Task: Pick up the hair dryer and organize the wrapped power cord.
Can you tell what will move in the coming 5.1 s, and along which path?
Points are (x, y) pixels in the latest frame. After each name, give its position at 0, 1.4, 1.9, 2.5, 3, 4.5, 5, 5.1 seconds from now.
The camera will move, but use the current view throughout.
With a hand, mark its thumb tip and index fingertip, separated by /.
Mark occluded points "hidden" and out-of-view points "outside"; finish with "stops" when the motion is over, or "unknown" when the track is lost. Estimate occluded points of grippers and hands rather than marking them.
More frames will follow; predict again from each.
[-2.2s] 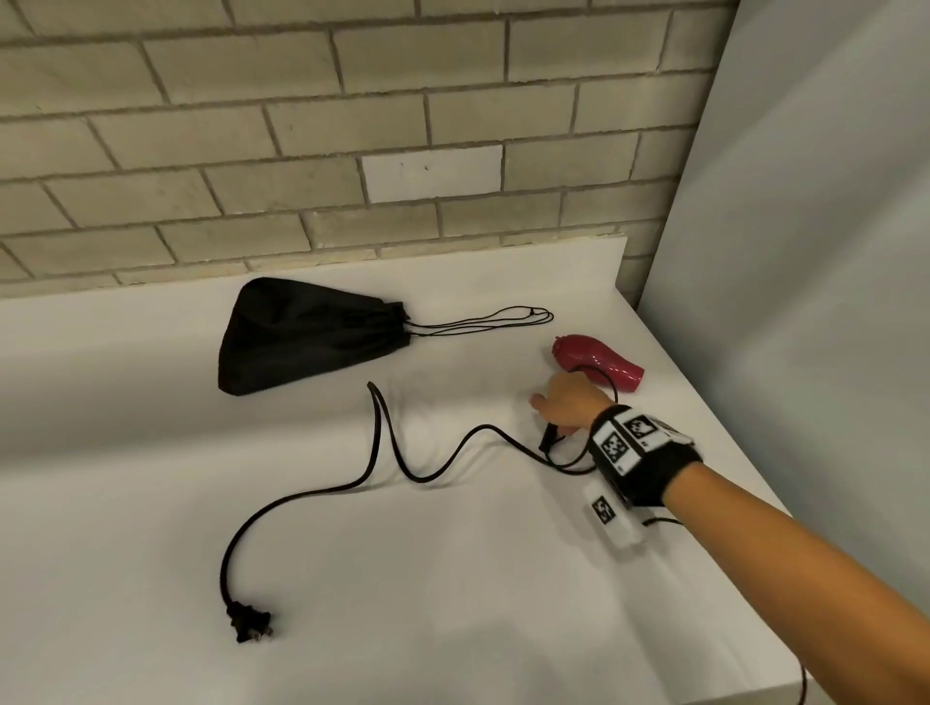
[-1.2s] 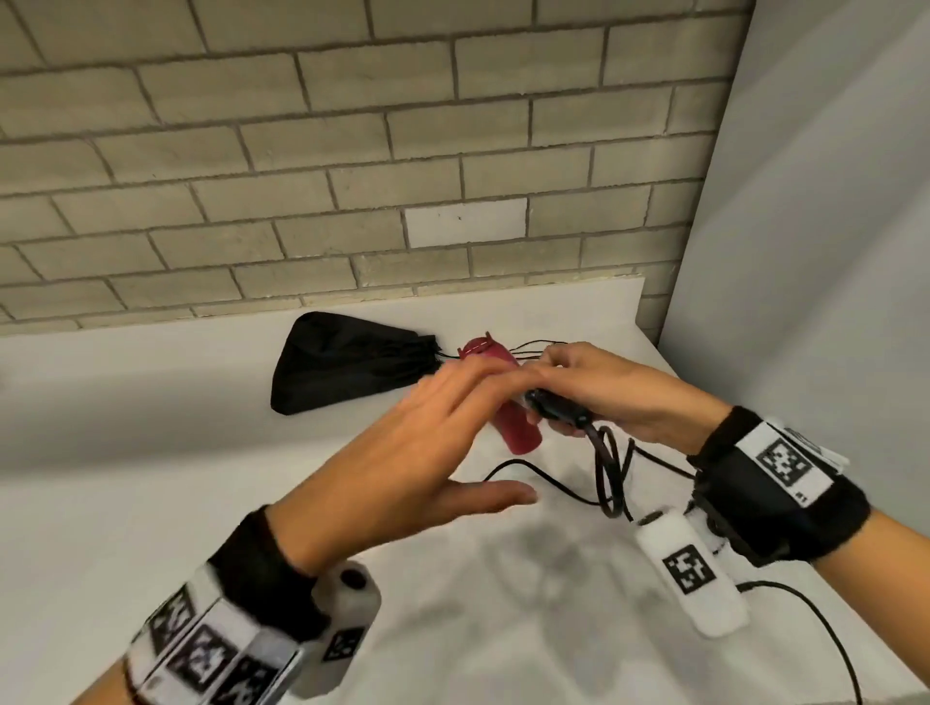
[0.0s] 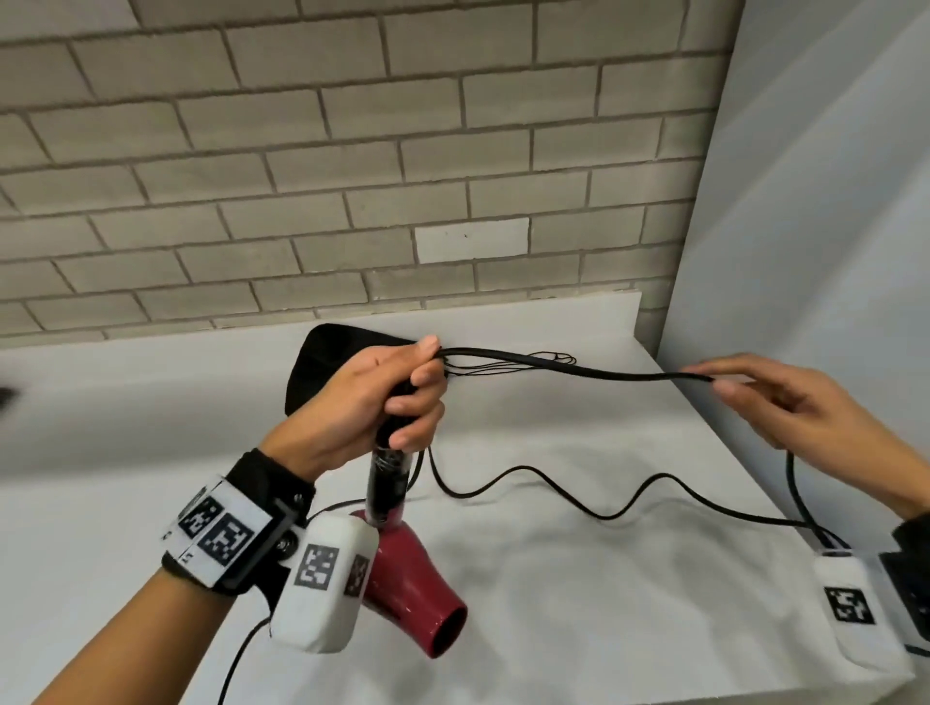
red hair dryer with black handle: (400, 570) (513, 601) (507, 621) (530, 640) (499, 642) (452, 594) (436, 562) (429, 572)
black power cord: (610, 375) (724, 454) (574, 485) (564, 456) (546, 444) (543, 402) (529, 390) (528, 391)
left hand: (438, 336)/(413, 384) (535, 414)/(540, 458) (535, 410)/(550, 460) (539, 396)/(537, 439) (538, 409)/(526, 458) (439, 357)/(420, 400) (418, 338)/(402, 378) (420, 344)/(403, 385)
right hand: (729, 387)/(685, 383) (521, 482)/(490, 507) (520, 438)/(542, 433) (557, 410)/(560, 443) (570, 441)/(569, 461) (649, 447)/(644, 440) (622, 475)/(617, 454) (649, 449)/(638, 440)

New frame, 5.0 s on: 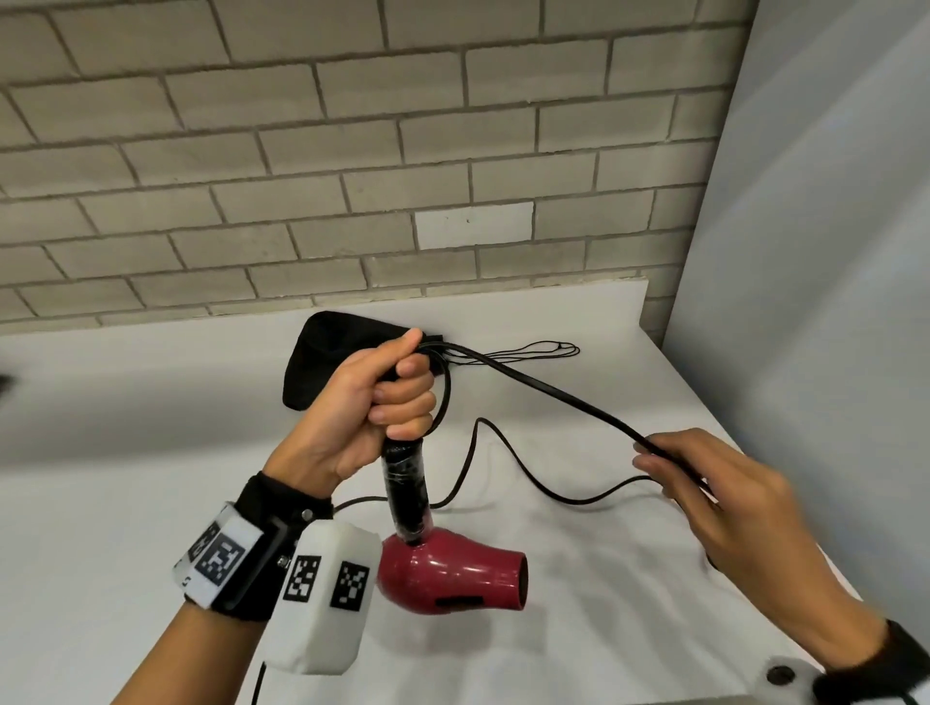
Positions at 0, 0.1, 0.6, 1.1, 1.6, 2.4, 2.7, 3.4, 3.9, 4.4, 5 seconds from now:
red hair dryer with black handle: (437, 568) (430, 579) (472, 591) (496, 610) (470, 623) (490, 632) (478, 623) (493, 562) (490, 592) (495, 591) (528, 616)
black power cord: (535, 384) (533, 385) (527, 388) (532, 438) (530, 469) (511, 432) (517, 444) (493, 398) (524, 432) (538, 451) (517, 427)
left hand: (420, 332)/(403, 374) (423, 338)/(404, 382) (459, 353)/(469, 385) (507, 391)/(545, 415) (510, 403)/(534, 466) (483, 387)/(465, 428) (490, 395)/(474, 442) (444, 355)/(480, 372) (493, 392)/(537, 411) (508, 392)/(526, 449) (496, 385)/(525, 450)
right hand: (635, 480)/(628, 456) (663, 453)/(651, 442) (654, 495)/(625, 495) (549, 526)/(518, 541) (554, 424)/(542, 441) (507, 461)/(503, 483) (607, 435)/(591, 432) (646, 531)/(610, 509) (544, 544)/(500, 554) (541, 401)/(534, 413) (520, 438)/(499, 460)

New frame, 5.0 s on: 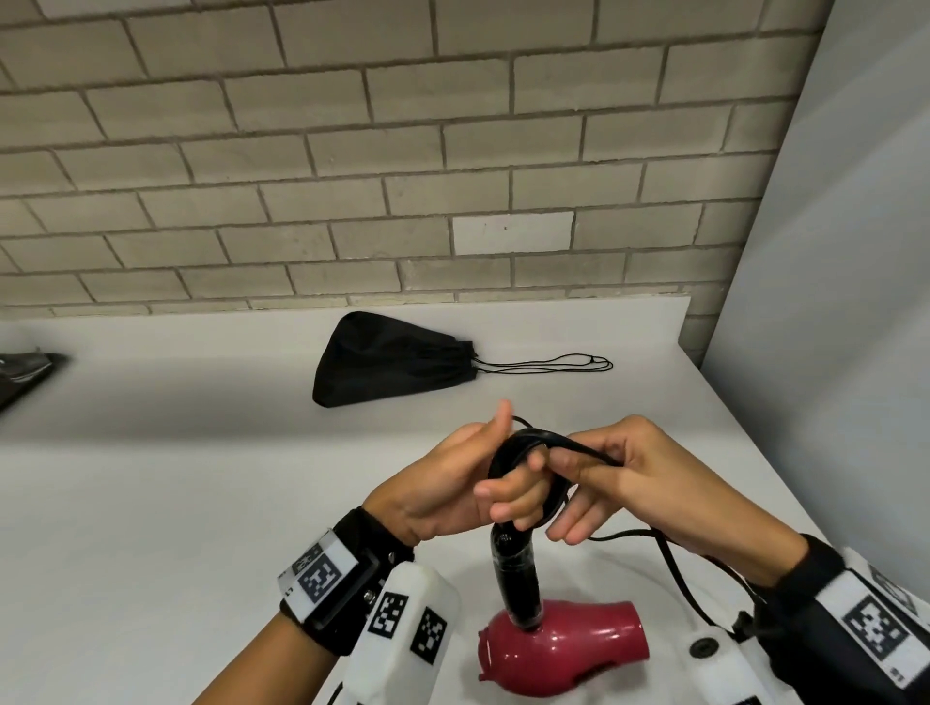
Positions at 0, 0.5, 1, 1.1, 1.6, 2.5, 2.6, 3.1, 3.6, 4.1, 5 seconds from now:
red hair dryer with black handle: (546, 645) (473, 590) (450, 580) (461, 581) (483, 581) (517, 568) (518, 570) (519, 579) (539, 578) (531, 532) (540, 538)
black power cord: (543, 443) (476, 440) (476, 437) (481, 436) (507, 425) (548, 418) (560, 431) (578, 470) (562, 417) (533, 387) (534, 376)
left hand: (524, 399)/(551, 469) (467, 389)/(431, 439) (473, 380)/(423, 432) (469, 374)/(422, 429) (485, 351)/(441, 413) (518, 376)/(565, 394) (528, 387)/(574, 409) (550, 394)/(576, 465) (549, 372)/(535, 443) (496, 314)/(493, 375) (490, 341)/(522, 358)
right hand: (546, 455)/(522, 476) (680, 425)/(713, 447) (786, 401)/(799, 380) (761, 523)/(731, 438) (665, 417)/(649, 409) (615, 553)/(574, 541) (599, 512)/(555, 517) (535, 423)/(557, 393) (546, 436)/(574, 453) (628, 398)/(615, 410) (625, 523)/(606, 506)

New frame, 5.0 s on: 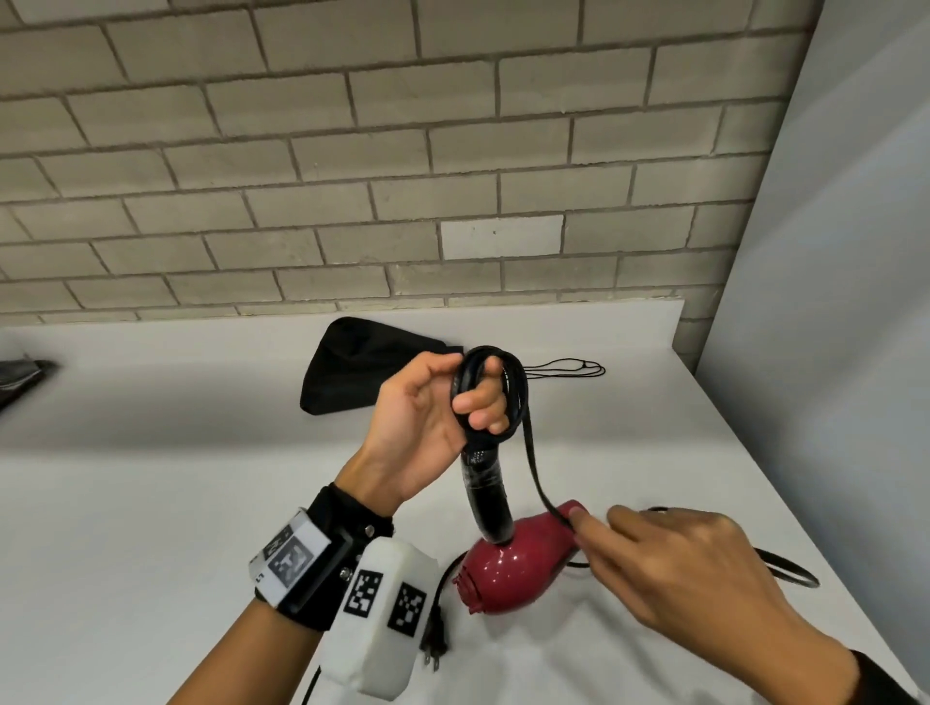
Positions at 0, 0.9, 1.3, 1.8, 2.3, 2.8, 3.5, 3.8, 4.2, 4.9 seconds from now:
red hair dryer with black handle: (511, 561) (514, 606) (506, 581) (511, 579) (542, 603) (529, 568) (576, 585) (569, 594) (583, 601) (568, 608)
black power cord: (510, 390) (535, 463) (524, 426) (532, 440) (547, 453) (526, 422) (577, 435) (553, 431) (562, 428) (614, 486)
left hand: (463, 354)/(495, 371) (498, 381)/(502, 464) (506, 367)/(501, 451) (500, 367)/(497, 445) (504, 386)/(514, 454) (485, 363)/(495, 417) (533, 373)/(539, 428) (506, 370)/(521, 427) (509, 362)/(547, 411) (614, 460)/(631, 509)
right hand: (604, 542)/(586, 523) (540, 484)/(529, 466) (531, 441)/(526, 456) (514, 477)/(522, 450) (562, 481)/(543, 457) (767, 411)/(735, 406) (650, 472)/(640, 387) (732, 412)/(707, 398) (634, 561)/(626, 544) (577, 514)/(604, 471)

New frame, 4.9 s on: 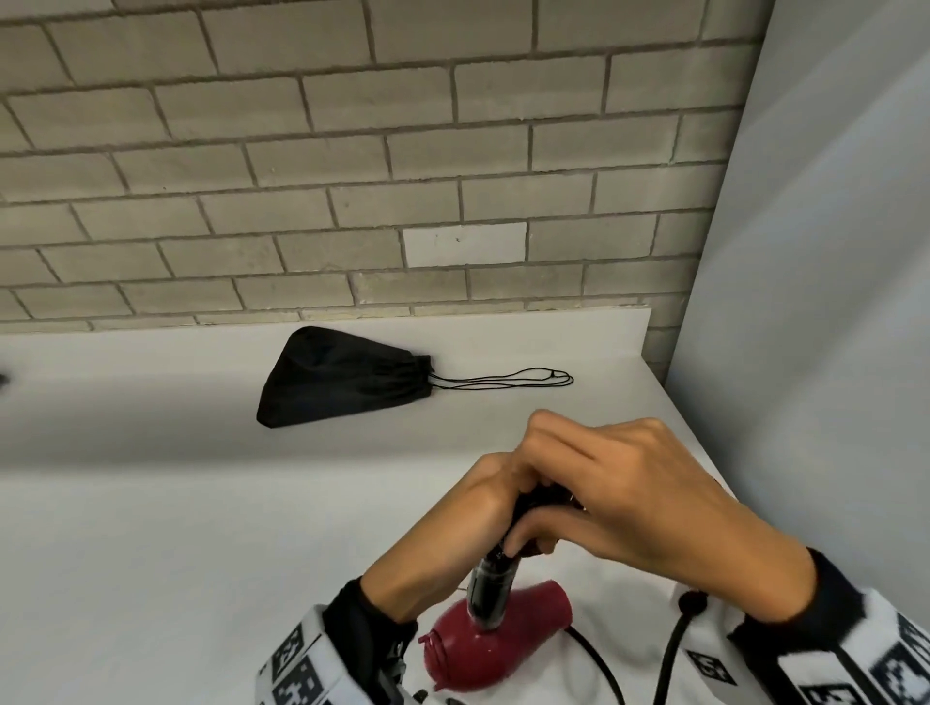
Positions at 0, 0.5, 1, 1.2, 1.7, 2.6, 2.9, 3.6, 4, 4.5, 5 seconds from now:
red hair dryer with black handle: (487, 640) (485, 629) (425, 573) (422, 578) (311, 533) (454, 574) (475, 578) (495, 569) (489, 568) (481, 577) (457, 575)
black power cord: (541, 503) (564, 530) (510, 484) (494, 474) (360, 424) (492, 443) (507, 445) (493, 418) (531, 433) (549, 468) (535, 499)
left hand: (545, 474)/(558, 528) (599, 491)/(557, 538) (528, 433)/(502, 477) (504, 416)/(480, 467) (352, 364)/(334, 421) (488, 391)/(479, 450) (495, 391)/(486, 450) (465, 352)/(471, 405) (524, 370)/(527, 426) (555, 424)/(567, 497) (559, 420)/(526, 504)
right hand: (497, 535)/(528, 487) (562, 377)/(591, 387) (625, 415)/(627, 406) (679, 380)/(664, 388) (732, 414)/(766, 423) (475, 450)/(483, 440) (488, 450)/(501, 444) (613, 457)/(583, 443) (586, 490)/(564, 515) (527, 507)/(551, 435) (590, 461)/(577, 428)

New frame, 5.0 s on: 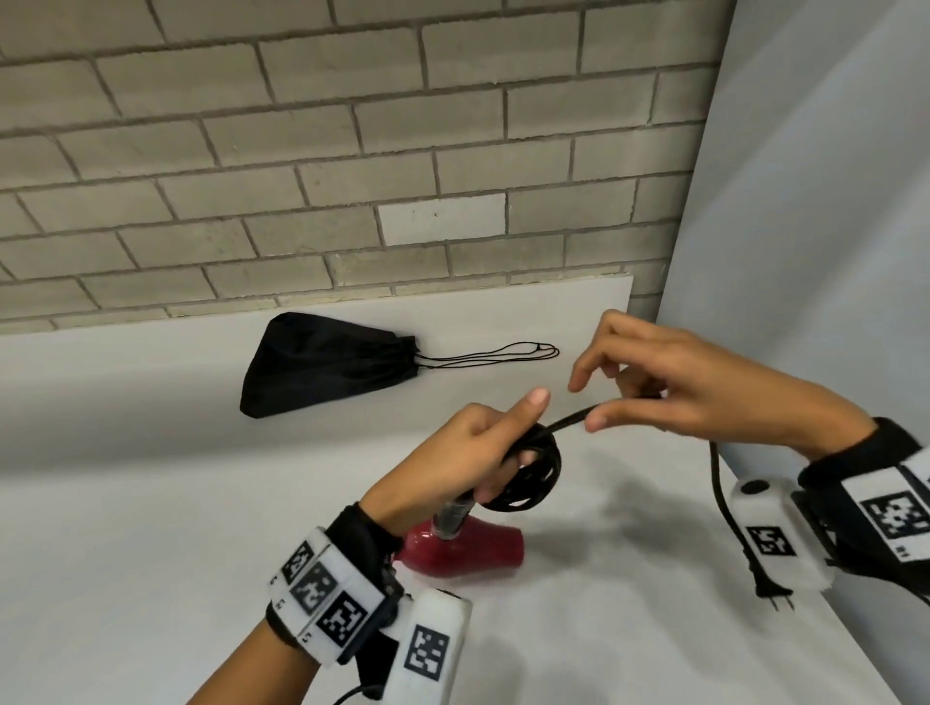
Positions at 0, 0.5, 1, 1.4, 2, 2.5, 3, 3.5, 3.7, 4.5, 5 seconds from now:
red hair dryer with black handle: (455, 548) (430, 556) (475, 538) (475, 556) (502, 595) (508, 618) (499, 594) (469, 543) (484, 532) (503, 518) (498, 540)
black power cord: (529, 468) (456, 424) (455, 390) (517, 421) (552, 483) (535, 466) (538, 468) (537, 439) (541, 433) (557, 435) (565, 435)
left hand: (549, 388)/(520, 473) (464, 387)/(398, 421) (421, 342)/(446, 372) (503, 380)/(529, 410) (559, 454)/(531, 495) (537, 439)/(510, 487) (548, 428)/(536, 480) (546, 427)/(542, 435) (547, 413)/(541, 416) (557, 408)/(561, 396) (558, 403)/(562, 385)
right hand: (581, 426)/(567, 395) (695, 401)/(683, 410) (668, 502)/(625, 476) (565, 551)/(514, 550) (570, 420)/(563, 409) (583, 439)/(575, 451) (570, 408)/(550, 403) (579, 389)/(568, 386) (587, 385)/(576, 384) (554, 396)/(553, 373) (558, 433)/(531, 419)

